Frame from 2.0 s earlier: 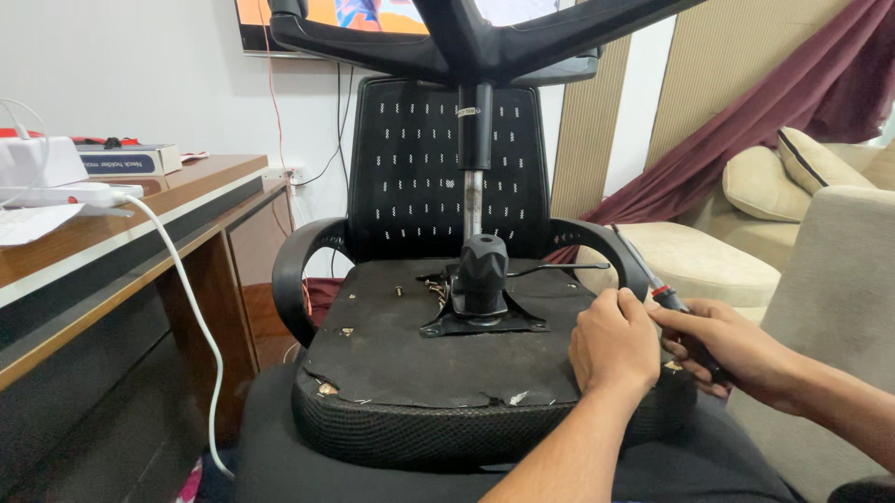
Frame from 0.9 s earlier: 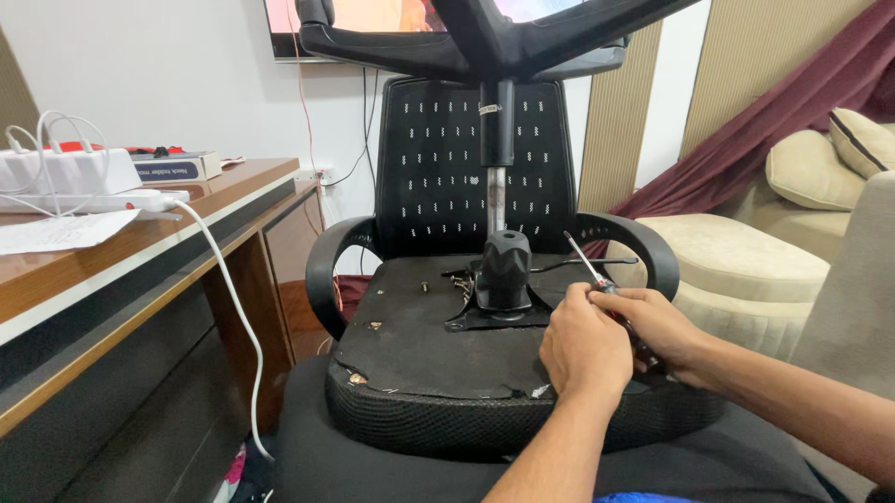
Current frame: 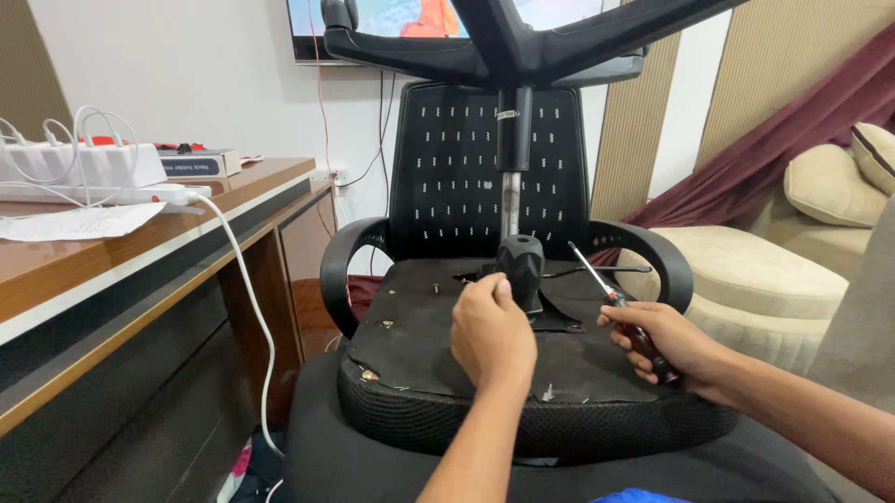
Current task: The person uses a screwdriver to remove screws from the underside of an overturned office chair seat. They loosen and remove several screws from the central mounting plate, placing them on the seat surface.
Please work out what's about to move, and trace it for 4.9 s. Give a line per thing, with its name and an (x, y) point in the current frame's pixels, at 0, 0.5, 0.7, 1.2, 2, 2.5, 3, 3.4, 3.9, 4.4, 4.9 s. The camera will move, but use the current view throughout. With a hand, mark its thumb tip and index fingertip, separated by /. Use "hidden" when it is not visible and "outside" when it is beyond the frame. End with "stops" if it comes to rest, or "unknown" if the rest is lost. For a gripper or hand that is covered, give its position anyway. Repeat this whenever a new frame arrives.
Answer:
red and black screwdriver: (618, 305) (618, 307) (616, 305) (618, 302) (618, 301) (616, 303) (609, 302) (603, 308) (577, 338) (563, 341) (562, 339)
small metal screw: (510, 306) (448, 297) (453, 297) hidden hidden hidden hidden hidden hidden hidden hidden
left hand: (501, 282)/(501, 283) (461, 294)/(449, 299) (463, 298)/(455, 298) (478, 297)/(477, 308) (472, 309)/(472, 290) (465, 308)/(452, 288) (473, 333)/(429, 300) (485, 337)/(446, 315) (480, 363)/(452, 330) (391, 347)/(343, 356) (383, 324)/(362, 348)
right hand: (608, 304)/(602, 329) (605, 308)/(601, 330) (606, 310)/(604, 330) (610, 309)/(602, 326) (613, 308)/(603, 325) (624, 314)/(595, 319) (619, 322)/(591, 305) (606, 332)/(605, 316) (589, 358)/(585, 341) (592, 353)/(599, 337) (590, 344)/(590, 333)

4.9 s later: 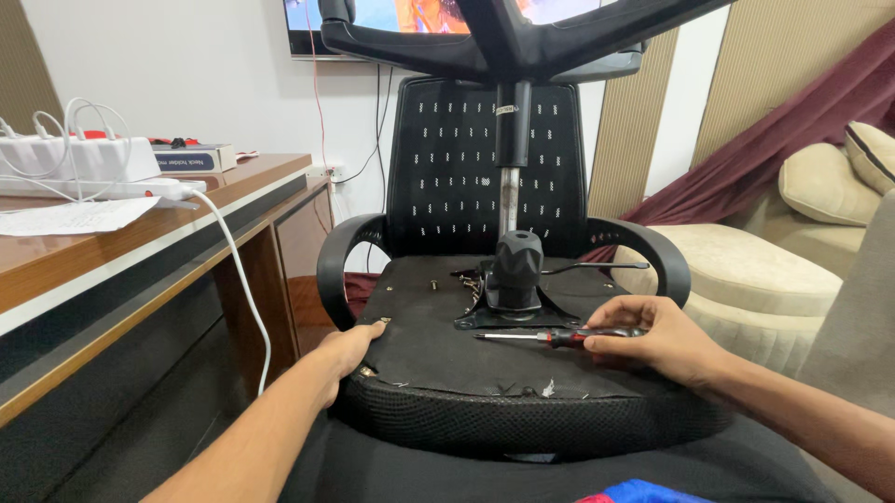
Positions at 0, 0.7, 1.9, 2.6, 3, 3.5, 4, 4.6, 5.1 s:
red and black screwdriver: (562, 338) (576, 321) (495, 253) (460, 264) (464, 267) (465, 263) (469, 262) (441, 257) (440, 256)
overturned black chair seat with wheeled base: (515, 321) (526, 322) (535, 324) stops
small metal screw: (385, 320) (385, 320) (385, 320) (383, 337) (381, 338) (381, 340) (383, 336) stops
left hand: (380, 323)/(359, 347) (391, 331)/(371, 359) (410, 359)/(373, 371) (421, 338)/(418, 337) (397, 336)/(408, 323) (401, 336)/(411, 326) (417, 333)/(417, 325) stops
right hand: (591, 344)/(591, 333) (598, 316)/(605, 312) (506, 202)/(511, 190) (447, 253)/(464, 244) (444, 276)/(451, 265) (442, 275)/(449, 262) (466, 253)/(453, 261) (457, 193)/(453, 186) (459, 196)/(456, 188)

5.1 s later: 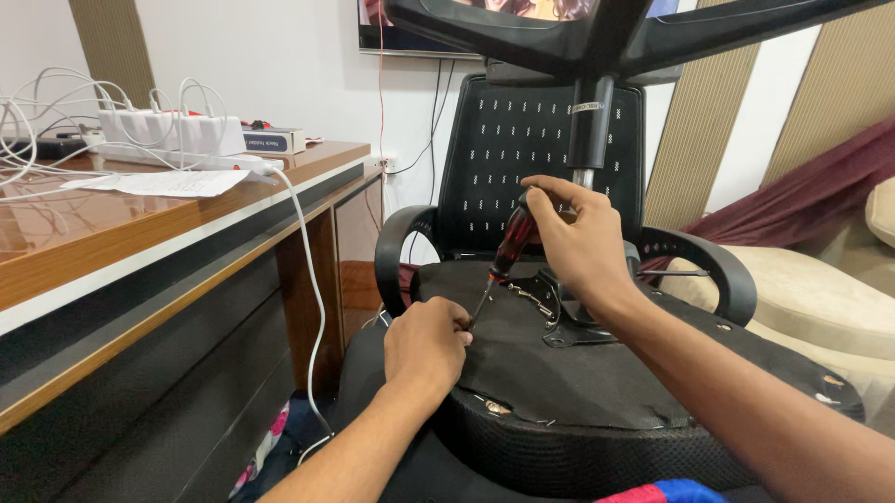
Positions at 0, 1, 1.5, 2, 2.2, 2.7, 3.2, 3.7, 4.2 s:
right hand: (533, 197)/(526, 188) (524, 204)/(521, 187) (539, 206)/(541, 176) (525, 197)/(519, 185) (524, 201)/(520, 181) (520, 199)/(518, 188) (521, 203)/(523, 179) (523, 190)/(515, 184) (525, 197)/(532, 176)

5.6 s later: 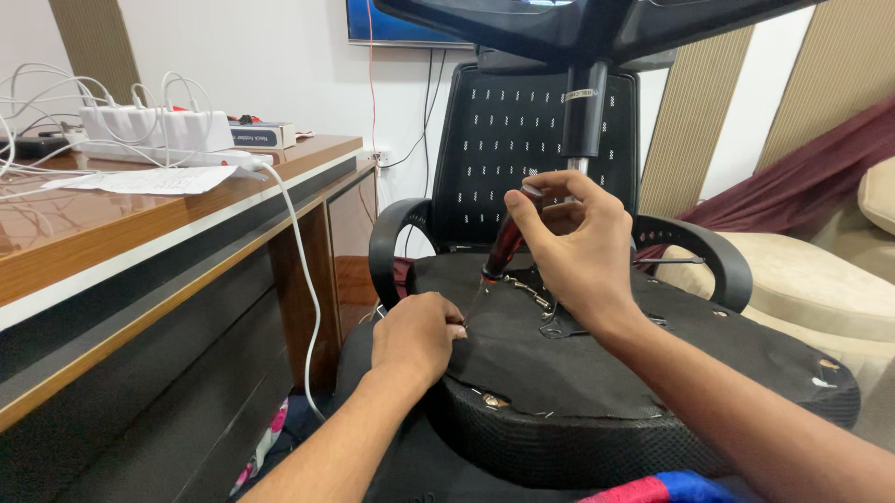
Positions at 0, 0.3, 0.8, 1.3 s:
red and black screwdriver: (499, 257) (501, 257) (536, 255) (508, 289)
right hand: (512, 199)/(525, 189) (530, 197)/(519, 182) (579, 204)/(582, 202) (552, 258)/(565, 258)

